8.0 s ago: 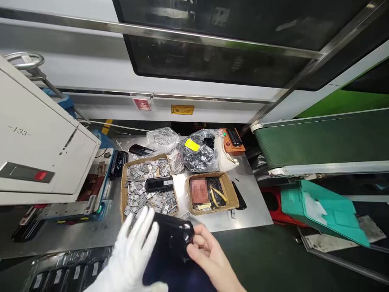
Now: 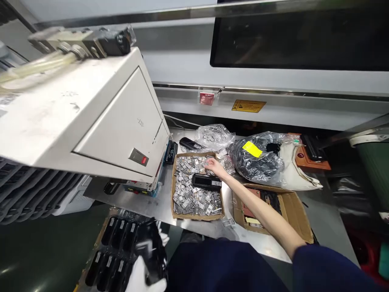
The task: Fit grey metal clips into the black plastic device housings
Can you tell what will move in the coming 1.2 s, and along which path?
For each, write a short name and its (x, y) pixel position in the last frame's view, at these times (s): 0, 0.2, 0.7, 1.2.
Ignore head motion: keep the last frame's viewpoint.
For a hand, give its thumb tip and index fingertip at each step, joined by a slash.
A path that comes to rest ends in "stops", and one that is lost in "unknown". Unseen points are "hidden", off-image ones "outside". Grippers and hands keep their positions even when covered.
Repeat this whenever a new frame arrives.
black plastic device housing: (151, 251) (206, 237) (305, 283) (287, 250)
grey metal clip: hidden (251, 195) outside hidden
left hand: (171, 261)/(166, 231) (197, 249)/(196, 218) (280, 275)/(303, 255) (259, 248)/(269, 224)
right hand: (200, 159)/(202, 161) (256, 197)/(249, 187) outside (316, 289)/(299, 268)

